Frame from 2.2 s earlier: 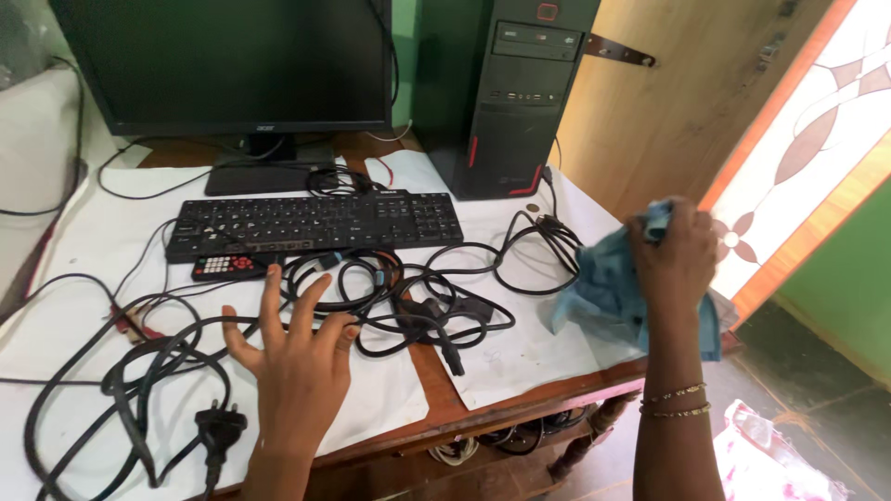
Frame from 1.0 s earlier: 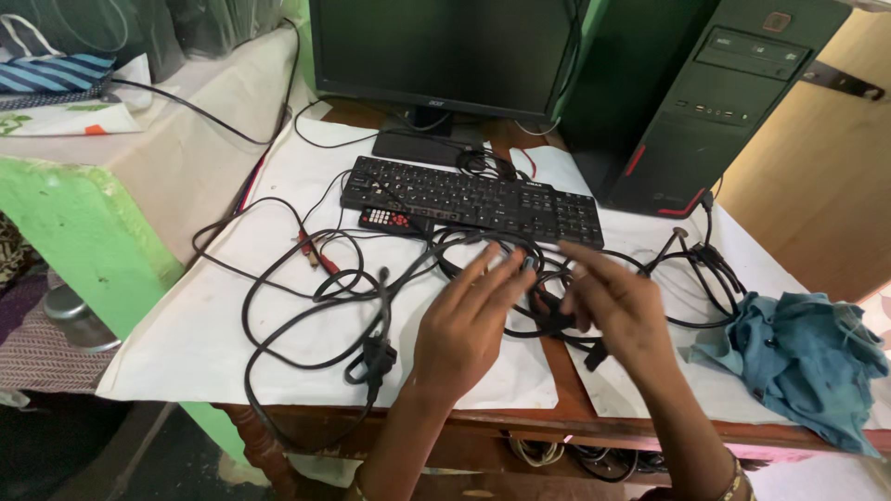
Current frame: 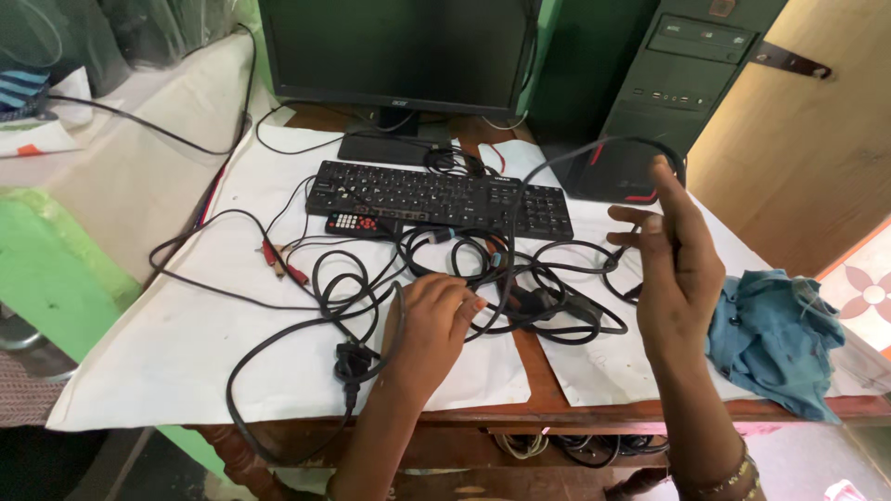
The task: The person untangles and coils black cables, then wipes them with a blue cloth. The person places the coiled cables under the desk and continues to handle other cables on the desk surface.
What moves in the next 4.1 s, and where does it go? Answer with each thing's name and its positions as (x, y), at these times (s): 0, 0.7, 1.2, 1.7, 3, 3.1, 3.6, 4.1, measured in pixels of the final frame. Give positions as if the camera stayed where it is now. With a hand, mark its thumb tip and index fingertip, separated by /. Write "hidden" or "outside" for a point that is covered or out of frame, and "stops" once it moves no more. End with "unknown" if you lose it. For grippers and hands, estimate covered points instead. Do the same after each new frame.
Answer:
black power cable with plug: (404, 320) (336, 363) (331, 371) (378, 405) outside outside outside outside
left hand: (482, 302)/(471, 299) (363, 328)/(343, 306) (345, 423)/(324, 412) (342, 407)/(338, 397) outside outside outside/(713, 494) (577, 462)/(557, 359)
right hand: (651, 220)/(660, 171) (441, 361)/(433, 304) (443, 363)/(473, 370) (506, 431)/(524, 420) (685, 432)/(666, 396) (723, 424)/(695, 409) (689, 407)/(675, 399) (627, 492)/(611, 474)

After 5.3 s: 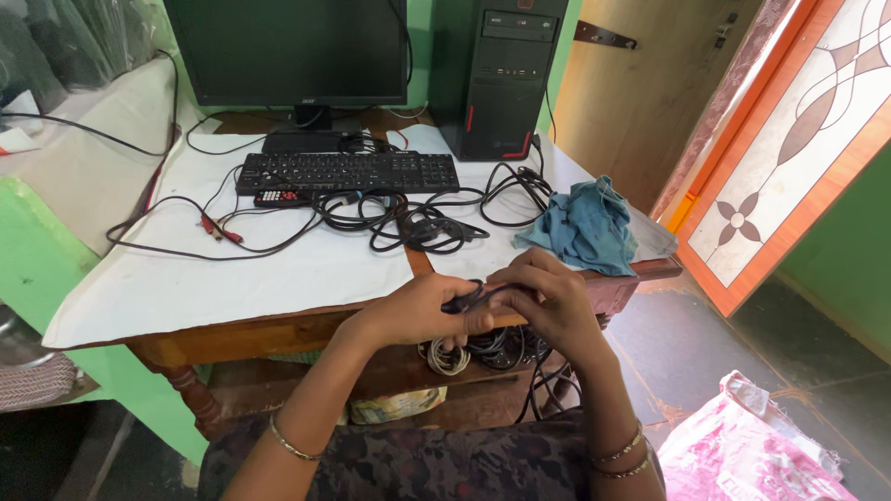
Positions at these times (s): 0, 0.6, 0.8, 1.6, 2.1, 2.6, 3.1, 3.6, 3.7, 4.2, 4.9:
black power cable with plug: (471, 299) (428, 259) (405, 262) (428, 240) (437, 272) (450, 315) (413, 258) (418, 256) (419, 253) (442, 264) (438, 274)
left hand: (490, 320)/(486, 314) (396, 250)/(446, 237) (368, 224)/(411, 200) (461, 249)/(442, 201) (478, 314)/(446, 283) (467, 326)/(470, 338) (386, 221)/(396, 229) (419, 233)/(421, 225) (438, 242)/(437, 232) (471, 284)/(461, 269) (464, 296)/(440, 292)
right hand: (497, 299)/(491, 282) (506, 266)/(501, 249) (476, 294)/(469, 272) (474, 310)/(464, 293) (526, 268)/(529, 257) (530, 262)/(528, 250) (475, 325)/(479, 304) (472, 354)/(463, 333) (474, 356)/(463, 333) (487, 345)/(473, 314) (489, 288)/(506, 251)

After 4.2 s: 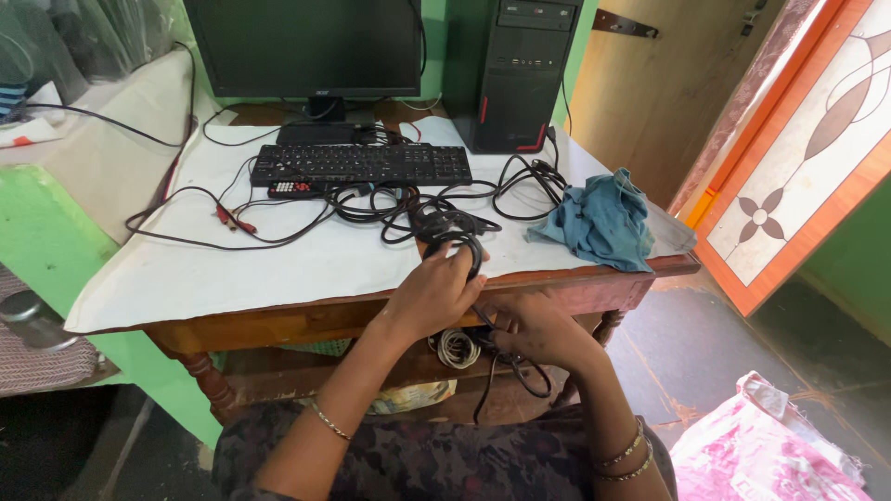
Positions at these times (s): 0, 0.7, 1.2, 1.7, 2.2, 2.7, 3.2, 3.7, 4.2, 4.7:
black power cable with plug: (457, 257) (452, 267) (465, 258) (477, 274) (450, 241) (455, 246) (456, 273) (483, 317) (475, 297) (462, 304)
left hand: (485, 278)/(475, 263) (477, 290)/(454, 285) (490, 271)/(470, 283) (494, 301)/(466, 292) (483, 258)/(481, 250) (477, 250)/(476, 255) (466, 250)/(490, 251) (511, 318)/(541, 306) (494, 274)/(512, 267) (473, 265)/(501, 275)
right hand: (500, 340)/(486, 308) (503, 282)/(521, 245) (509, 272)/(496, 260) (521, 265)/(529, 255) (566, 252)/(570, 246) (527, 263)/(546, 218) (518, 265)/(514, 253) (528, 259)/(518, 241) (529, 270)/(516, 253) (499, 299)/(491, 261)

